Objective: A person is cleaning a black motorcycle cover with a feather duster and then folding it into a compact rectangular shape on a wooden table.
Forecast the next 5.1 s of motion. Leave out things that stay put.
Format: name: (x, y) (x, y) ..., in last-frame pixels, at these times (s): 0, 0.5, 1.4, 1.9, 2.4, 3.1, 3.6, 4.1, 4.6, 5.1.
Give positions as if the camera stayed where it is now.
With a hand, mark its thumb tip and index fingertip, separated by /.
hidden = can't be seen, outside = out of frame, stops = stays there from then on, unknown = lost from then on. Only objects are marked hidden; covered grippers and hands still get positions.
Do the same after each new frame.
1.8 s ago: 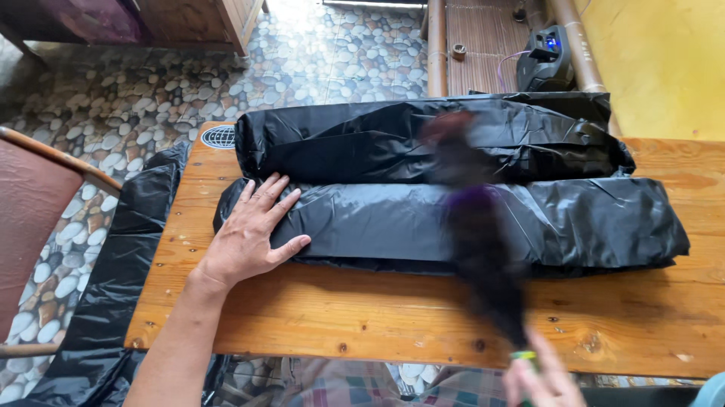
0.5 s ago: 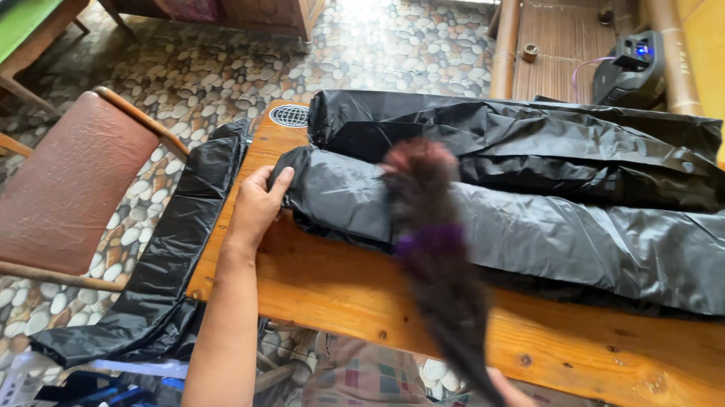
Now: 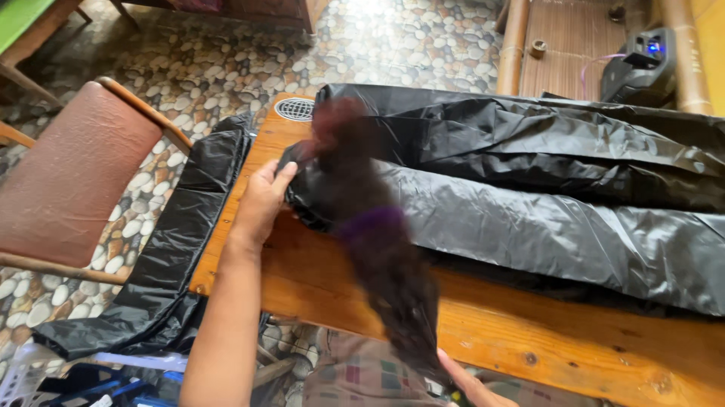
feather duster: (379, 251) (618, 262) (508, 274) hidden hidden (543, 202) (562, 195) (611, 95) (600, 87) (613, 79)
black motorcycle cover: (498, 198) (521, 195) (515, 195) (504, 191) (500, 190) (492, 193) (495, 218) (522, 188) (513, 184) (517, 202)
left hand: (291, 162)/(297, 165) (409, 248)/(424, 201) (430, 194)/(425, 198) (421, 211)/(426, 210) (410, 279)/(442, 230) (416, 254)/(436, 228) (419, 223)/(393, 223) (414, 148)/(366, 131) (316, 149)/(289, 98) (341, 153)/(307, 132)
right hand: outside/(423, 361) outside/(595, 391) (632, 291)/(640, 289) unknown

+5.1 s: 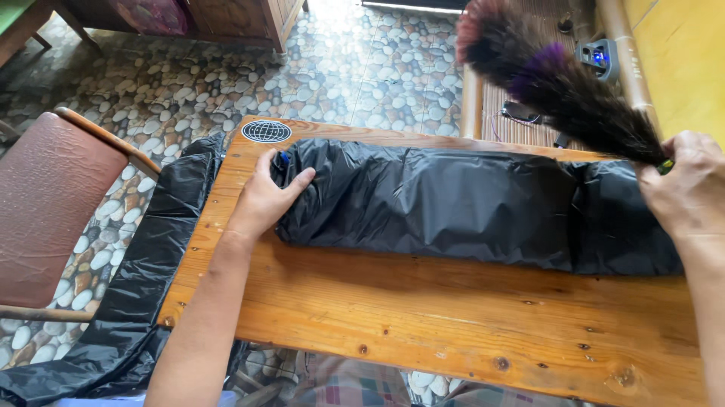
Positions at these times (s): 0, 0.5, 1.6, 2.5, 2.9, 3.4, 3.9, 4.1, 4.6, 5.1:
feather duster: (561, 88) (478, 158) (643, 236) (442, 227) (459, 255) (605, 247) (543, 237) (349, 259) (409, 245) (509, 257)
black motorcycle cover: (481, 208) (503, 205) (489, 210) (502, 212) (499, 212) (487, 210) (490, 206) (490, 206) (487, 208) (472, 210)
left hand: (309, 170)/(275, 150) (302, 180)/(286, 194) (281, 168)/(275, 195) (274, 167)/(267, 172) (359, 197)/(346, 157) (350, 183)/(332, 145) (316, 161)/(321, 142) (312, 158)/(319, 140) (294, 145)/(306, 137) (310, 150)/(310, 139)
right hand: (636, 157)/(663, 156) (487, 266)/(489, 251) (589, 356)/(608, 320) (446, 357)/(452, 306) (508, 373)/(508, 332) (591, 387)/(609, 358) (518, 358)/(537, 326) (417, 369)/(412, 322) (459, 358)/(457, 314) (571, 385)/(582, 339)

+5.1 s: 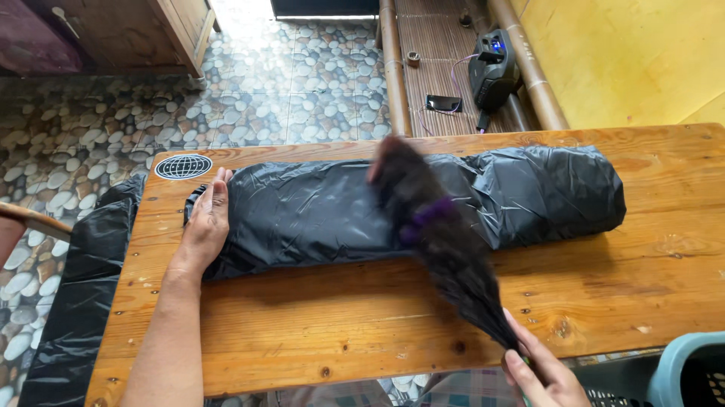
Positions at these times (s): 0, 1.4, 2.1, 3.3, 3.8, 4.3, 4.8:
feather duster: (444, 246) (640, 128) stops
black motorcycle cover: (402, 209) (404, 208) (400, 210) (405, 202) (418, 201) (423, 200) (416, 202)
left hand: (223, 183)/(226, 170) (335, 210)/(313, 175) (302, 196)/(273, 169) (259, 190)/(258, 169) (261, 191)/(260, 172) (338, 204)/(321, 171) (335, 205)/(317, 173)
right hand: (518, 352)/(520, 307) (478, 193)/(477, 167) (519, 179)/(524, 156) (462, 164)/(465, 144) (331, 218)/(336, 184) (334, 215)/(337, 184) (405, 192)/(412, 164)

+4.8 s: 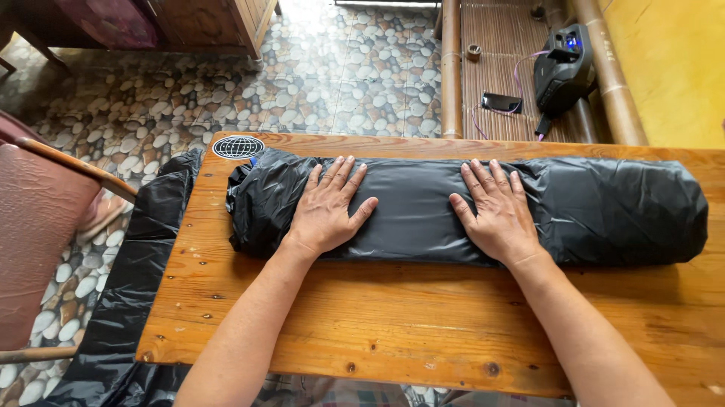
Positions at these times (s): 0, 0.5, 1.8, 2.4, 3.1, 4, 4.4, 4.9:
black motorcycle cover: (462, 210) (460, 208) (456, 215) (455, 226) (453, 237) (457, 250) (448, 193) (452, 233)
left hand: (377, 202)/(363, 167) (373, 199)/(353, 162) (426, 168)/(400, 169) (424, 168)/(393, 184) (415, 176)/(397, 189) (430, 203)/(401, 191) (415, 188)/(393, 179) (424, 298)/(404, 235)
right hand: (452, 198)/(464, 169) (450, 199)/(462, 171) (540, 182)/(553, 176) (560, 170)/(583, 200) (549, 187)/(554, 196) (548, 217)/(563, 204) (588, 206)/(628, 181) (571, 303)/(576, 252)

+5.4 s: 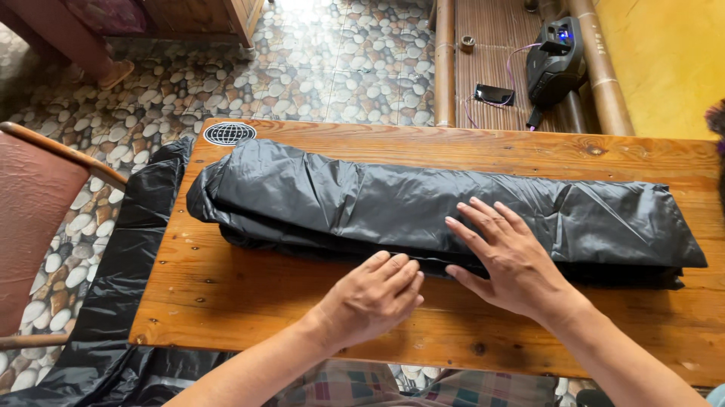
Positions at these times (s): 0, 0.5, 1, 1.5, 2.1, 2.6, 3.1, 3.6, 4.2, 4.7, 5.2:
black motorcycle cover: (442, 220) (434, 219) (429, 218) stops
left hand: (423, 292)/(421, 275) (417, 297)/(415, 278) (415, 299)/(411, 279) (413, 287)/(423, 256) (424, 271)/(431, 240) (424, 271)/(412, 230) (423, 270)/(411, 239) (418, 276)/(399, 268) (381, 262)/(396, 248) (388, 261)/(389, 260) (353, 256)/(349, 243)
right hand: (448, 270)/(448, 220) (442, 233)/(429, 212) (429, 263)/(423, 218) (437, 237)/(421, 213) (447, 232)/(429, 207) (452, 210)/(433, 191) (444, 231)/(426, 217) (428, 260)/(421, 237) (420, 264)/(420, 244) (422, 269)/(424, 253) (425, 269)/(423, 257)

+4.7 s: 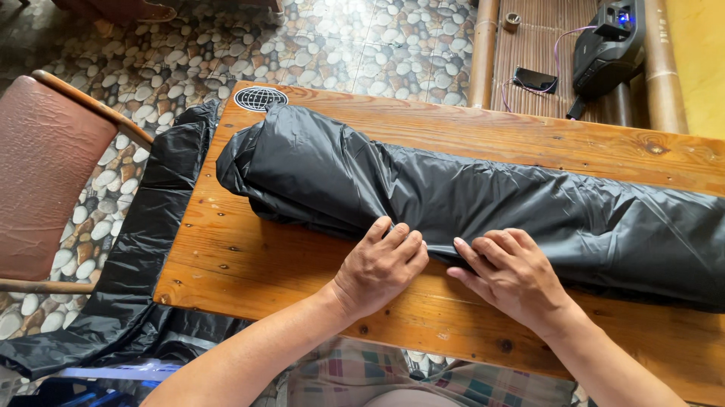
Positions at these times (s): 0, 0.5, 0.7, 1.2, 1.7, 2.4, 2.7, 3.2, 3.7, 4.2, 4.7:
black motorcycle cover: (467, 209) (467, 208) (465, 209) (464, 209) (463, 211) (459, 211) (461, 214) (457, 214) (453, 215) (449, 218) (441, 217)
left hand: (421, 249)/(421, 249) (385, 241)/(382, 228) (351, 233)/(351, 222) (333, 194)/(302, 149) (293, 164)/(269, 131) (284, 177)/(299, 143) (305, 197)/(280, 144) (310, 201)/(280, 146) (306, 209)/(274, 151) (304, 224)/(300, 171) (368, 212)/(363, 158)
right hand: (455, 262)/(460, 245) (459, 262)/(457, 249) (459, 262)/(455, 250) (456, 263)/(455, 252) (455, 264)/(454, 252) (455, 268)/(450, 249) (454, 272)/(447, 249) (438, 242)/(467, 252) (410, 257)/(397, 215) (409, 264)/(381, 252) (411, 268)/(380, 255)

